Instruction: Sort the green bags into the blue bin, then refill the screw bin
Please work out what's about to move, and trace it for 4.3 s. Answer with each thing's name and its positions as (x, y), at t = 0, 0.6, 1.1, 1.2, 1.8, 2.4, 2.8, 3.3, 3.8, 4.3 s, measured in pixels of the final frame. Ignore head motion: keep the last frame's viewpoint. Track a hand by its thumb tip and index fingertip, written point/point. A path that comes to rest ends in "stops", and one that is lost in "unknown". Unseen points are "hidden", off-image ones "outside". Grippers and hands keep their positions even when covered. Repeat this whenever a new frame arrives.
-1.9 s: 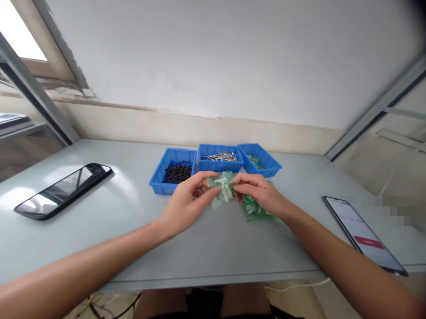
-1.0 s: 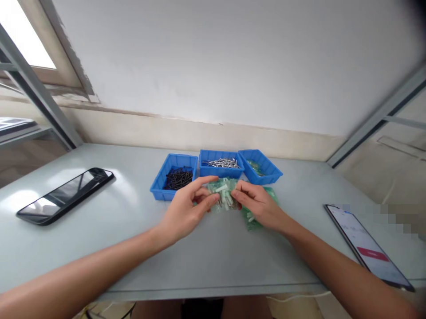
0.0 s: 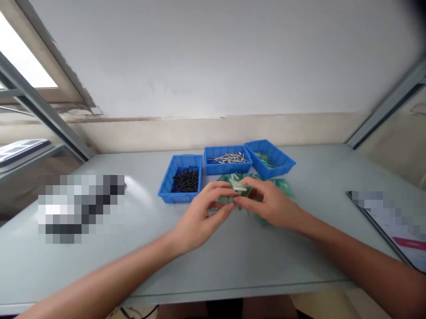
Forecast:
green bag of white parts: (235, 189) (233, 190) (232, 192) (231, 186) (247, 162) (268, 158) (269, 163) stops
green bag of white parts: hidden hidden hidden hidden (222, 185) (222, 185) (222, 185) (222, 188) (228, 230) (232, 190)
left hand: (233, 205)/(238, 196) (229, 198)/(226, 198) (226, 188)/(225, 188) (227, 192)/(223, 186) (227, 202)/(232, 193) (226, 214)/(230, 211) (219, 208)/(221, 208) (222, 205)/(226, 205) (229, 206)/(236, 207) (226, 195)/(225, 190)
right hand: (234, 199)/(242, 202) (240, 195)/(234, 192) (245, 198)/(229, 193) (243, 202)/(227, 191) (255, 172)/(248, 171) (272, 157)/(270, 146) (267, 186)/(267, 177) (240, 200)/(233, 190) (230, 222)/(232, 211) (240, 189)/(245, 190)

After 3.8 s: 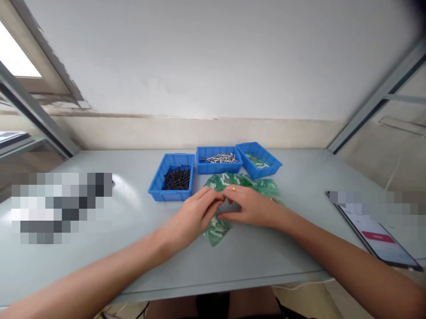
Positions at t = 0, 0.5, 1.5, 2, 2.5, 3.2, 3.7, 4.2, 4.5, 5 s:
green bag of white parts: (217, 228) (223, 188) (218, 183) (222, 192) (220, 190) (222, 190) (223, 193) (221, 193) (222, 195) (221, 205)
left hand: (218, 204)/(225, 205) (216, 193)/(216, 188) (215, 191)/(214, 187) (212, 190)/(215, 191) (214, 190)/(214, 190) (216, 190)/(217, 189) (217, 190)/(216, 195) (218, 192)/(215, 195) (223, 198)/(221, 193) (227, 209)/(227, 204)
right hand: (219, 219)/(222, 210) (230, 187)/(235, 189) (231, 191)/(227, 186) (231, 197)/(222, 181) (228, 192)/(225, 186) (229, 189)/(235, 186) (231, 189)/(235, 186) (228, 194)/(232, 191) (228, 197)/(230, 192) (229, 206)/(229, 201)

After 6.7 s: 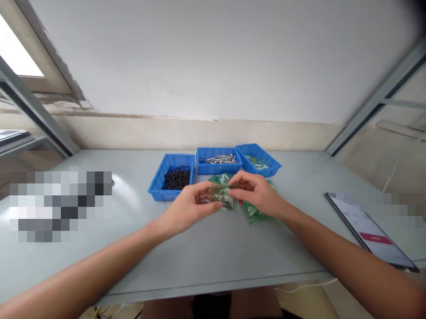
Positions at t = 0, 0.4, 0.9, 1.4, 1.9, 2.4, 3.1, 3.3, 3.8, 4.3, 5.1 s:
left hand: (225, 206)/(226, 195) (223, 202)/(222, 204) (224, 202)/(227, 196) (222, 207)/(222, 202) (222, 199)/(218, 203) (226, 203)/(222, 200) (225, 205)/(224, 207) (226, 209)/(221, 212) (225, 204)/(221, 210) (226, 205)/(217, 211) (222, 197)/(215, 211)
right hand: (227, 194)/(229, 193) (228, 193)/(231, 192) (232, 185)/(234, 184) (228, 192)/(231, 189) (229, 190)/(233, 187) (228, 192)/(233, 189) (228, 198)/(226, 194) (227, 197)/(229, 198) (229, 194)/(231, 196) (227, 192)/(229, 195) (227, 192)/(229, 190)

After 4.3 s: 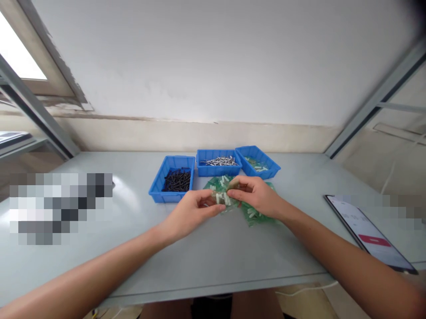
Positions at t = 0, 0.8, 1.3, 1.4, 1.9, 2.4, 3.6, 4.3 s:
left hand: (226, 206)/(218, 212) (222, 198)/(216, 212) (223, 200)/(215, 212) (224, 201)/(216, 212) (223, 199)/(215, 213) (224, 205)/(220, 212) (224, 201)/(220, 208) (223, 198)/(220, 199)

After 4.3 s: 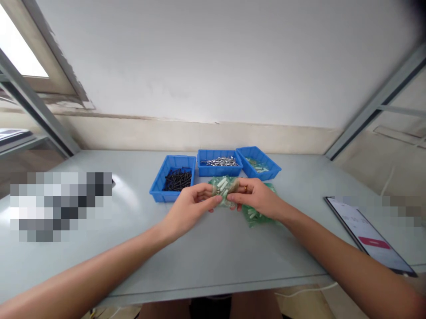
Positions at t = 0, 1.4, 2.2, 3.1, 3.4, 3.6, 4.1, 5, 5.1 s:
left hand: (225, 198)/(221, 199) (222, 199)/(218, 173) (219, 194)/(219, 181) (214, 188)/(212, 199) (214, 186)/(210, 200) (213, 185)/(208, 200) (212, 188)/(209, 198) (220, 193)/(217, 201) (220, 192)/(216, 201)
right hand: (227, 198)/(227, 198) (232, 193)/(230, 167) (232, 196)/(228, 187) (233, 198)/(225, 192) (233, 199)/(224, 192) (234, 195)/(225, 192) (228, 206)/(220, 189) (229, 200)/(227, 194) (230, 199)/(227, 193)

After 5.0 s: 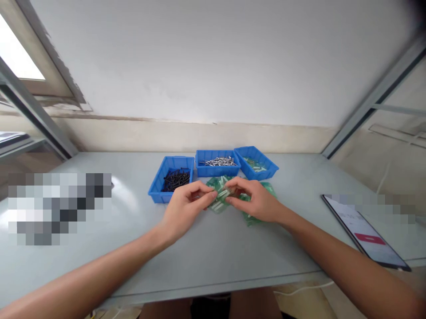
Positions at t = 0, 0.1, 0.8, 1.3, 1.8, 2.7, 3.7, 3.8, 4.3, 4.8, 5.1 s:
green bag of white parts: (220, 195) (221, 195) (258, 157) (256, 164) stops
green bag of white parts: hidden hidden (240, 185) (240, 185) (243, 183) (221, 184) (222, 194) (222, 195) (228, 195) stops
left hand: (218, 193)/(215, 201) (218, 192)/(215, 201) (224, 208)/(226, 204) (224, 221)/(230, 221) (223, 216)/(229, 216) (211, 188)/(211, 185) (215, 192)/(216, 193) (214, 192)/(215, 196) (215, 192)/(216, 197) (218, 196)/(215, 199) (218, 191)/(213, 177)
right hand: (227, 200)/(225, 194) (228, 199)/(225, 193) (265, 156)/(258, 154) (240, 180)/(238, 177) (251, 174)/(244, 173) (228, 198)/(227, 184) (230, 196)/(228, 190) (229, 198)/(228, 192) (231, 196)/(225, 183) (227, 200)/(222, 187) (230, 193)/(225, 184)

